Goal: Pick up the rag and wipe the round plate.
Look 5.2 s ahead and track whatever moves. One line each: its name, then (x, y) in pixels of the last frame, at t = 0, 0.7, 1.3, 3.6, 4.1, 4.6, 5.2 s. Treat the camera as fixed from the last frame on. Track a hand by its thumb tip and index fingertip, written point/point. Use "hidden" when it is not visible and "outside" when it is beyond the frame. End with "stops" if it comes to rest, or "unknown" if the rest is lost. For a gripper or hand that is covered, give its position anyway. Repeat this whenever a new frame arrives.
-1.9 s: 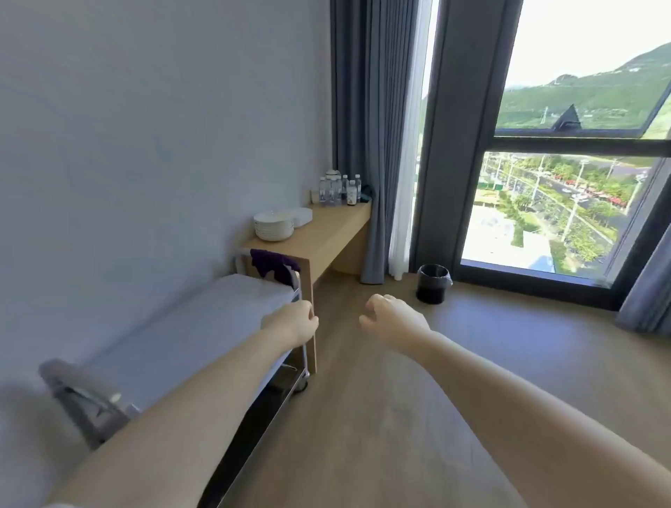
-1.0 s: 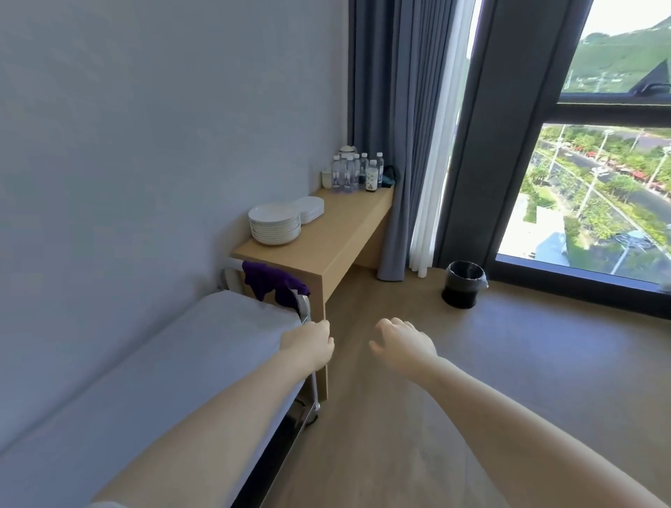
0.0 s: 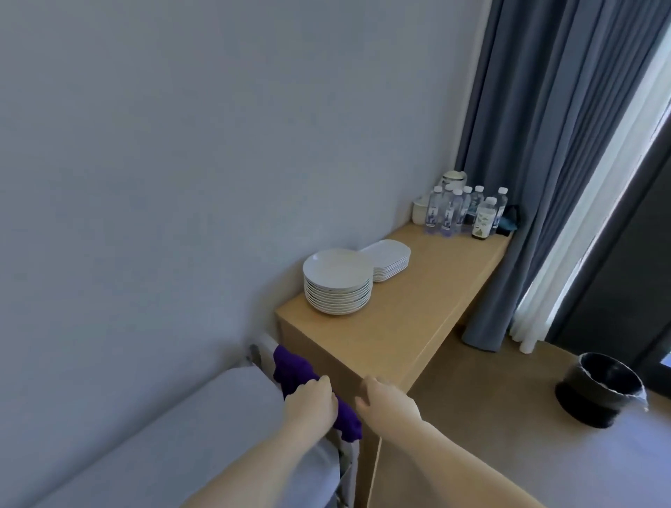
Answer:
purple rag: (297, 374) (302, 378) (308, 386) hidden hidden (369, 255) (407, 276)
round white plate: (338, 269) (338, 269) (338, 269) hidden (329, 283) (355, 278) (408, 294)
left hand: (331, 388)/(327, 391) (322, 370)/(291, 368) (313, 378)/(299, 374) unknown
right hand: (357, 392)/(361, 384) (327, 394)/(328, 400) (329, 390)/(328, 386) unknown

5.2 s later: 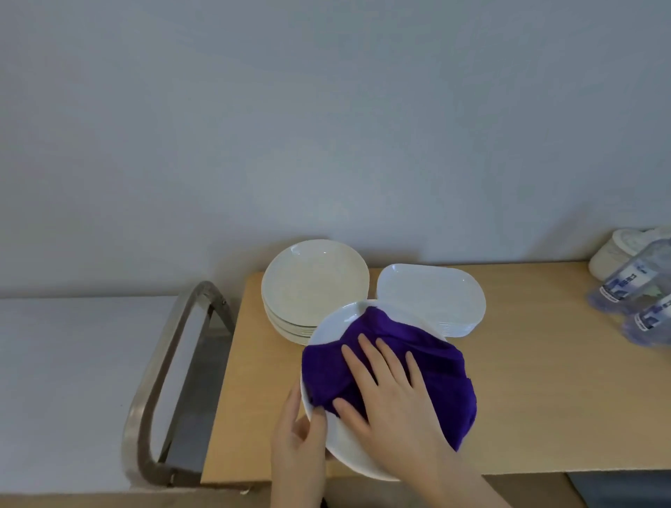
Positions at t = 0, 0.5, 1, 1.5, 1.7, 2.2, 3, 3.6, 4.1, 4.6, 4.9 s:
purple rag: (393, 367) (402, 416) (392, 413) (382, 412) (385, 416) (379, 390) (381, 380) (398, 389) (383, 420) (398, 411) (406, 377)
round white plate: (380, 390) (385, 432) (360, 417) (357, 416) (359, 416) (360, 417) (360, 415) stops
left hand: (320, 399)/(314, 365) (336, 452)/(328, 425) (312, 423)/(307, 400) (286, 399)/(301, 412) (298, 383)/(305, 389) (298, 385)/(313, 381) (298, 384)/(305, 379) (302, 393)/(305, 387) (301, 389)/(305, 384) stops
right hand: (341, 398)/(351, 363) (367, 428)/(377, 383) (334, 412)/(350, 377) (318, 436)/(324, 396) (338, 454)/(349, 405) (321, 402)/(326, 365) (364, 363)/(365, 336) (391, 397)/(383, 360) (318, 422)/(324, 388) (362, 457)/(362, 413) (376, 382)/(384, 350)

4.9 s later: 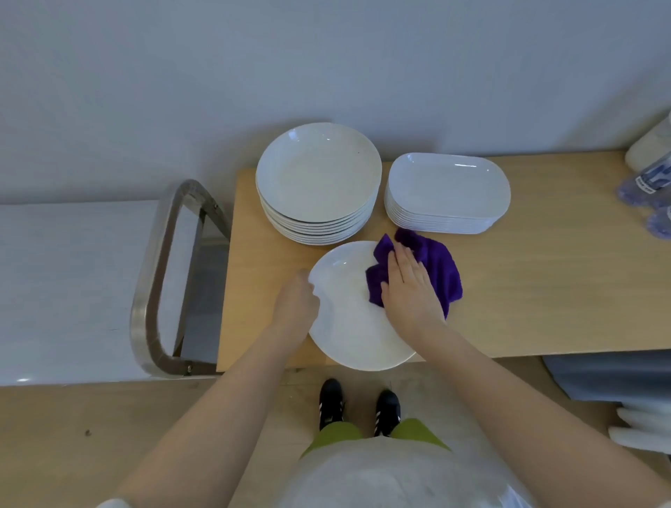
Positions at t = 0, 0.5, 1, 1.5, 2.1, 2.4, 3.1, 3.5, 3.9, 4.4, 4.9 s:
purple rag: (417, 272) (396, 277) (420, 274) (433, 298) (472, 275) (460, 271) (456, 308) stops
round white plate: (319, 172) (319, 172) (319, 172) (319, 172) (319, 172) (319, 172) (319, 175) (319, 177) (323, 172) (364, 240) (376, 302)
left hand: (307, 291)/(314, 281) (310, 286)/(313, 284) (312, 290)/(318, 287) (303, 291)/(308, 289) (305, 283)/(311, 286) (305, 282)/(309, 288) (275, 179)/(256, 185) (261, 190)/(257, 186) (264, 192)/(260, 185) (294, 248)/(288, 238) (314, 312)/(309, 307)
right hand: (386, 278)/(395, 247) (337, 277)/(348, 243) (394, 278)/(406, 246) (409, 317)/(407, 281) (484, 285)/(474, 260) (456, 290)/(459, 270) (361, 165)/(381, 159) (379, 175)/(382, 167) (386, 162)/(387, 157) (436, 236)/(431, 225) (438, 299)/(436, 285)

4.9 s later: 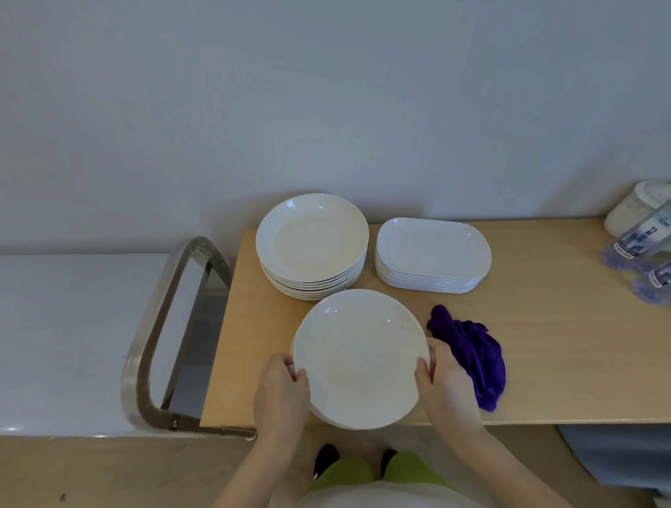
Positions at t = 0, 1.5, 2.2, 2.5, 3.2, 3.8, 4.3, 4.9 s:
purple rag: (472, 354) (456, 338) (386, 351) (376, 354) (376, 322) (361, 336) (379, 362) (381, 321)
left hand: (300, 366)/(295, 361) (298, 358)/(295, 338) (297, 346)/(299, 331) (297, 349)/(301, 330) (295, 353)/(299, 339) (296, 352)/(301, 334) stops
right hand: (421, 358)/(421, 344) (452, 345)/(468, 316) (337, 348)/(334, 333) (311, 374)/(304, 350) (359, 341)/(346, 305) (316, 363)/(304, 333) (363, 408)/(335, 389) (349, 353)/(330, 323)

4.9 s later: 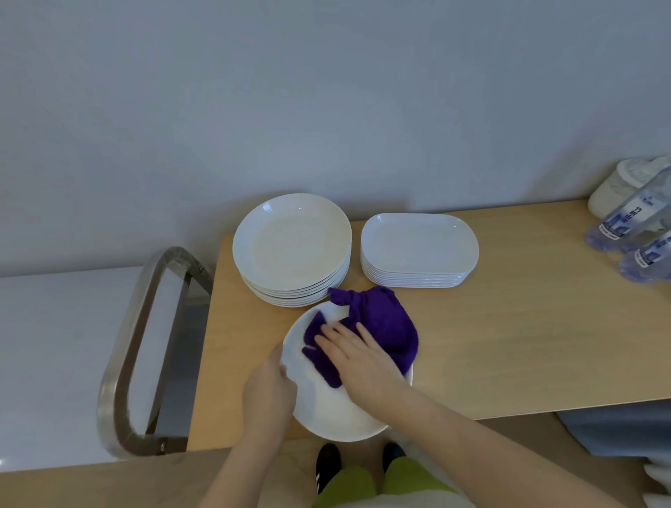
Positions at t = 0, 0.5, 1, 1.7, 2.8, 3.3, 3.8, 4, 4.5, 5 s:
purple rag: (369, 330) (372, 322) (385, 338) (381, 326) (400, 342) (424, 319) (432, 323) (444, 313) stops
left hand: (281, 365)/(291, 342) (283, 366)/(290, 351) (286, 363)/(294, 347) (284, 366)/(285, 347) (282, 368)/(282, 343) (278, 368)/(277, 345) (275, 355)/(271, 338) (243, 306)/(241, 291) (265, 261)/(237, 256) (250, 272)/(244, 262)
right hand: (340, 360)/(318, 329) (365, 352)/(354, 318) (352, 348)/(347, 306) (362, 343)/(354, 314) (404, 395)/(380, 385) (447, 339)/(430, 317) (442, 345)/(435, 331) (398, 303)/(388, 288) (297, 285)/(305, 271) (324, 283)/(306, 281)

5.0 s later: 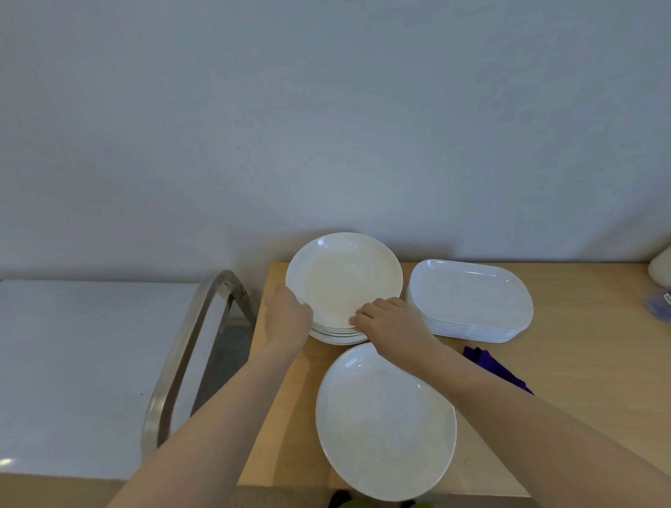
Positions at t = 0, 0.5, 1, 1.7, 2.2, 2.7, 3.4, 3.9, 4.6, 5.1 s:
purple rag: (493, 369) (493, 369) (493, 369) (493, 369) (493, 369) (493, 369) (493, 369) (493, 369) (515, 408) (500, 385)
round white plate: (344, 280) (345, 280) (344, 280) (341, 279) (340, 274) (375, 327) (391, 415) stops
left hand: (299, 304)/(294, 293) (302, 302)/(292, 288) (301, 299)/(293, 287) (293, 296)/(284, 283) (288, 294)/(277, 277) (311, 338)/(304, 322) (332, 432)/(324, 412) (324, 431)/(319, 416) (327, 425)/(320, 388) (326, 416)/(318, 379)
right hand: (372, 324)/(353, 319) (378, 341)/(360, 327) (372, 333)/(360, 328) (356, 302)/(356, 300) (395, 274)/(402, 272) (447, 316)/(440, 298) (460, 397)/(456, 378) (458, 392)/(456, 372) (463, 390)/(469, 368) (526, 362)/(522, 373)

